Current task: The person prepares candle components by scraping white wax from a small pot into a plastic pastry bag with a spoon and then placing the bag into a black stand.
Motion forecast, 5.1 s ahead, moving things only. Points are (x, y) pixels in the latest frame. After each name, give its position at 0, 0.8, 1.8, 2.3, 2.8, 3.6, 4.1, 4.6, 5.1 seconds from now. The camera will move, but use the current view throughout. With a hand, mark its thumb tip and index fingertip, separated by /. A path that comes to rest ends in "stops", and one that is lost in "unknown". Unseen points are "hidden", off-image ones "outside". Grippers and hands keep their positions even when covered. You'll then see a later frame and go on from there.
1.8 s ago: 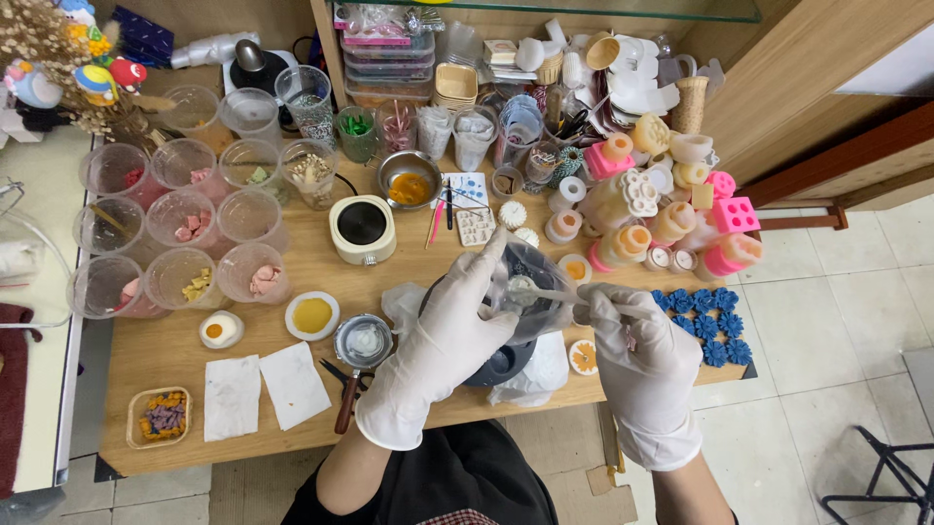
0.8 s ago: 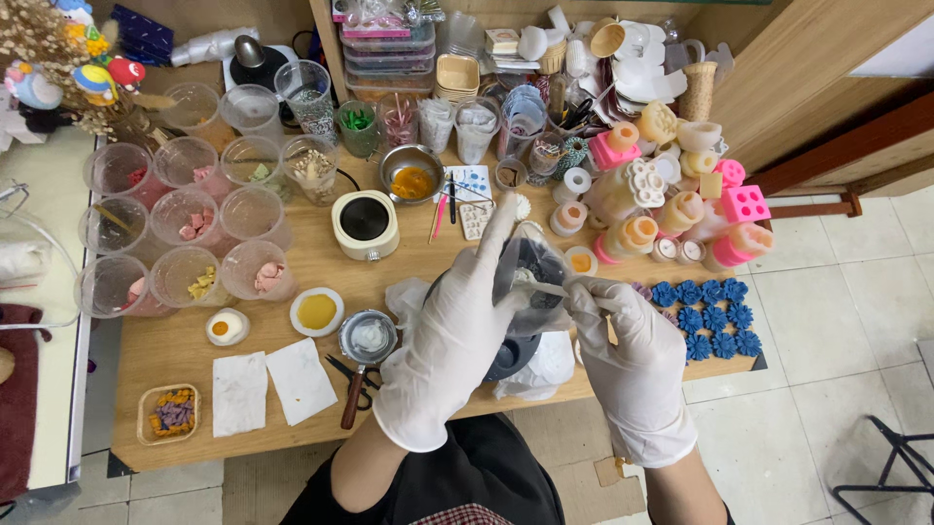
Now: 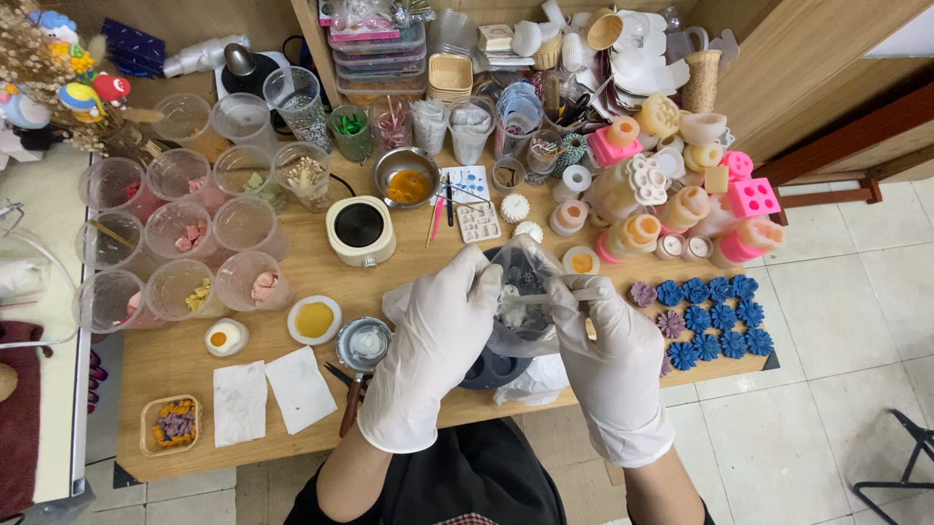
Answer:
white plastic spoon: (552, 298) (567, 301) (635, 281) hidden hidden (592, 224) (598, 227) (654, 156) (574, 177)
thin metal spatula: (109, 233) (109, 233) (109, 233) hidden hidden (598, 280) (592, 259) (593, 252) (662, 270)
left hand: (498, 268)/(487, 278) (468, 275)/(455, 273) (130, 283)/(121, 279) (118, 224)/(98, 224) (98, 203)/(70, 195) (623, 231)/(638, 240) (624, 223)/(630, 235) (641, 217)/(654, 202) (581, 173)/(598, 162)
right hand: (552, 289)/(565, 289) (593, 299)/(607, 305) (695, 231)/(668, 234) unknown

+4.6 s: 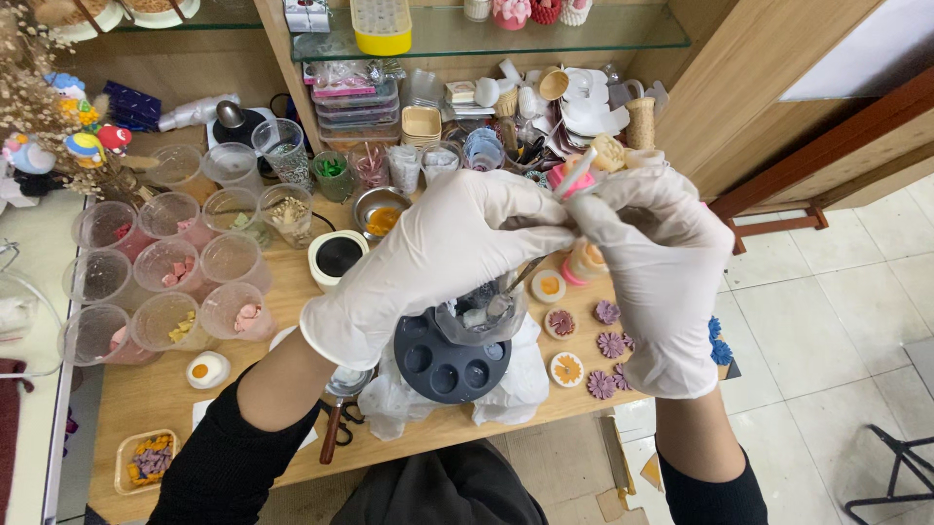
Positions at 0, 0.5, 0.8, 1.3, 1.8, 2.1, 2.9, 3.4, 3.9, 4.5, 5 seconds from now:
white plastic spoon: (562, 190) (502, 209) (478, 192) (460, 193) (454, 192) (455, 198) (473, 218) (473, 217) (467, 366) (462, 367) (454, 378)
thin metal spatula: (525, 271) (592, 285) (573, 317) (553, 314) (556, 310) (546, 313) (543, 319) (537, 325) (558, 323) (548, 314) (549, 310)
left hand: (557, 239)/(570, 227) (508, 206)/(521, 196) (480, 179)/(459, 124) (459, 171)/(457, 134) (453, 182)/(448, 149) (454, 190)/(452, 160) (472, 214)/(481, 190) (477, 218)/(485, 192) (451, 401)/(466, 380) (455, 417)/(471, 385) (450, 439)/(456, 416)
right hand: (585, 208)/(599, 199) (684, 273)/(673, 273) (665, 342)/(653, 359) (605, 368)/(609, 365) (613, 344)/(611, 349) (603, 353)/(600, 349) (599, 361)/(597, 356) (583, 365)/(586, 356) (605, 336)/(594, 324) (598, 327)/(585, 315) (611, 322)/(597, 311)

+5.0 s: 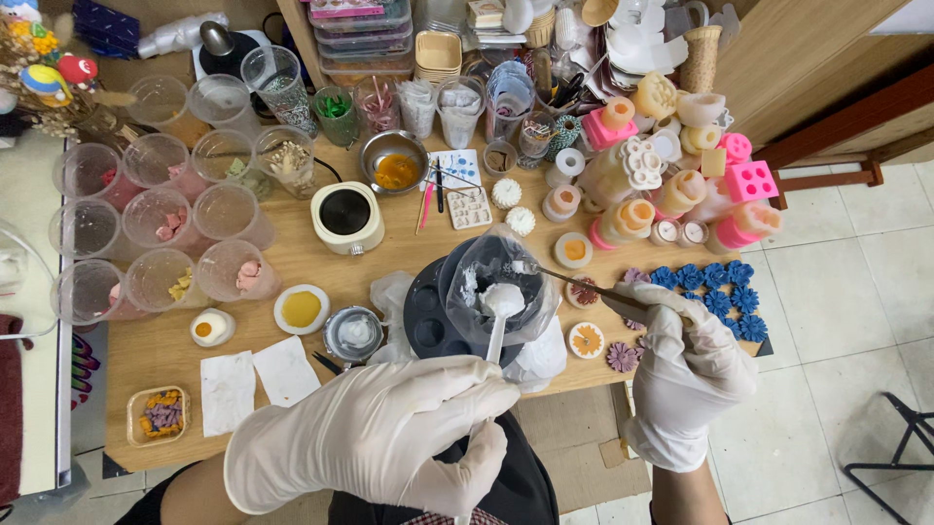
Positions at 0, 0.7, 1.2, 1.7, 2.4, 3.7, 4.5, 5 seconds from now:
white plastic spoon: (489, 372) (337, 278) (112, 375) outside outside (352, 364) (329, 373) (332, 359)
thin metal spatula: (595, 290) (627, 287) (641, 290) (373, 297) hidden hidden hidden hidden
small metal pot with wooden handle: (353, 334) (353, 334) (353, 334) (353, 334) (353, 334) (345, 344) (321, 341) (329, 335)
left hand: (483, 440)/(491, 418) (315, 285)/(266, 261) (64, 396)/(16, 395) outside outside (327, 415)/(326, 410) (310, 433)/(322, 432) (310, 433)/(317, 430)
right hand: (665, 305)/(650, 292) (729, 294)/(705, 280) (754, 305)/(728, 293) (436, 290)/(437, 273) (136, 261)/(128, 258) (378, 397)/(351, 383) (340, 388)/(326, 377) (362, 386)/(337, 378)

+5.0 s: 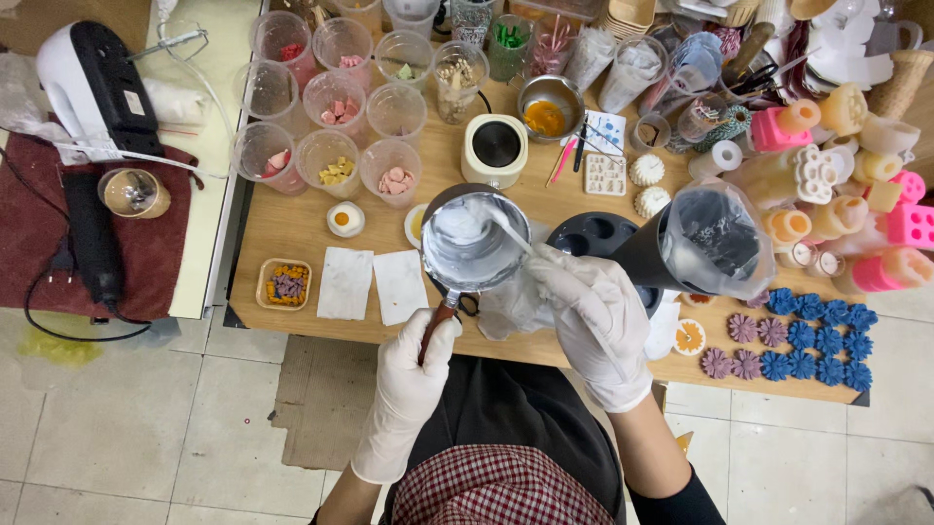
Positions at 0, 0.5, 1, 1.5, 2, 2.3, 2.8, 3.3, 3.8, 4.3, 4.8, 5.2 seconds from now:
white plastic spoon: (528, 251) (548, 263) (549, 267) (531, 289) (576, 281) (541, 273) (566, 248) (571, 251) (548, 233) (559, 266) (529, 258) (545, 260)
small metal pot with wooden handle: (474, 239) (488, 234) (486, 227) (489, 219) (497, 221) (489, 215) (496, 209) (492, 202) (501, 204) (493, 206) (460, 209) (442, 203)
left hand: (450, 324)/(451, 323) (464, 325)/(460, 319) (466, 321)/(463, 315) (472, 316)/(467, 311) (478, 317)/(466, 306) (472, 311)/(463, 305) (475, 307)/(475, 309) (480, 295)/(482, 301) (466, 291)/(456, 289) (464, 297)/(459, 295) (462, 295)/(464, 297) (461, 289)/(453, 266)
right hand: (544, 286)/(538, 268) (553, 287)/(552, 279) (550, 293)/(553, 287) (550, 309)/(548, 301) (568, 292)/(568, 282) (555, 295)/(554, 284) (564, 274)/(568, 268) (570, 259)/(579, 251) (567, 276)/(558, 246) (568, 279)/(565, 271) (537, 253)/(526, 244) (558, 281)/(547, 264)

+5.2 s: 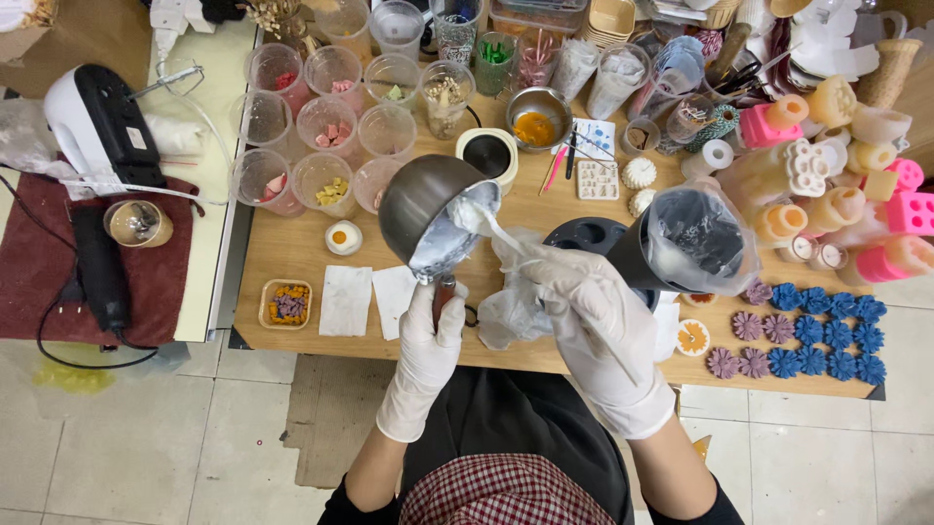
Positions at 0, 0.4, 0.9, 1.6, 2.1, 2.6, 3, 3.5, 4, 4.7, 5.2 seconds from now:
white plastic spoon: (533, 265) (520, 293) (529, 284) (537, 275) (632, 263) (528, 360) (520, 363) (523, 360) (504, 322) (516, 313) (494, 310)
small metal pot with wooden handle: (439, 216) (444, 217) (454, 210) (475, 220) (463, 250) (444, 325) (431, 350) (434, 342) (443, 312) (441, 288) (446, 274)
left hand: (459, 299)/(451, 276) (473, 295)/(471, 277) (481, 281)/(484, 258) (485, 292)/(483, 287) (392, 292)/(408, 321) (394, 307)/(357, 323) (394, 327)/(361, 352) (396, 329)/(373, 345) (407, 319)/(378, 332) (407, 324)/(387, 334) (405, 329)/(400, 326)
right hand: (546, 285)/(535, 269) (532, 297)/(513, 294) (529, 275)/(512, 268) (552, 269)/(534, 262) (636, 259)/(613, 249) (541, 351)/(490, 345) (533, 358)/(486, 343) (534, 355)/(495, 339) (535, 351)/(504, 332) (513, 315)/(505, 317) (514, 333)/(505, 328)

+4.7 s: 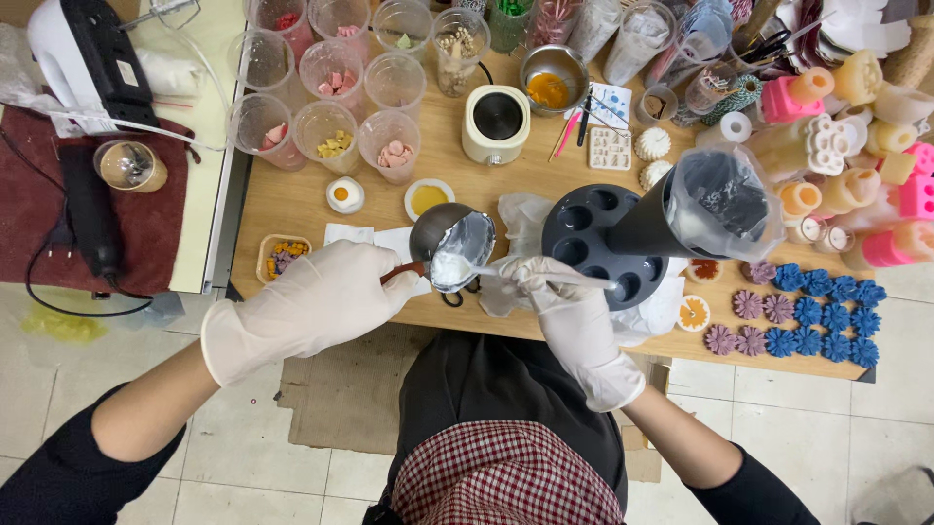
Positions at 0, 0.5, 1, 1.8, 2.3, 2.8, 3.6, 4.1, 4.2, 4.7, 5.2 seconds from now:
white plastic spoon: (525, 276) (504, 272) (531, 261) (526, 300) (495, 298) (595, 238) (518, 231) (533, 258) (544, 274) (529, 274) (519, 274)
small metal pot with wooden handle: (452, 246) (458, 233) (467, 239) (440, 245) (436, 244) (491, 190) (478, 216) (475, 228) (478, 235) (452, 238) (293, 238)
left hand: (417, 282)/(395, 292) (414, 287)/(408, 284) (424, 309)/(409, 306) (472, 316)/(468, 298) (525, 320)/(523, 310) (502, 274)/(514, 278) (473, 298)/(482, 306) (456, 301)/(450, 301) (459, 304)/(449, 309) (447, 312)/(435, 311) (333, 280)/(354, 279)
right hand: (523, 278)/(514, 280) (524, 296)/(515, 291) (535, 275)/(526, 273) (527, 298)/(511, 299) (505, 317)/(502, 310) (594, 229)/(579, 226) (509, 229)/(511, 222) (554, 282)/(540, 265) (549, 289)/(543, 272) (535, 269)/(523, 272) (534, 269)/(520, 263)

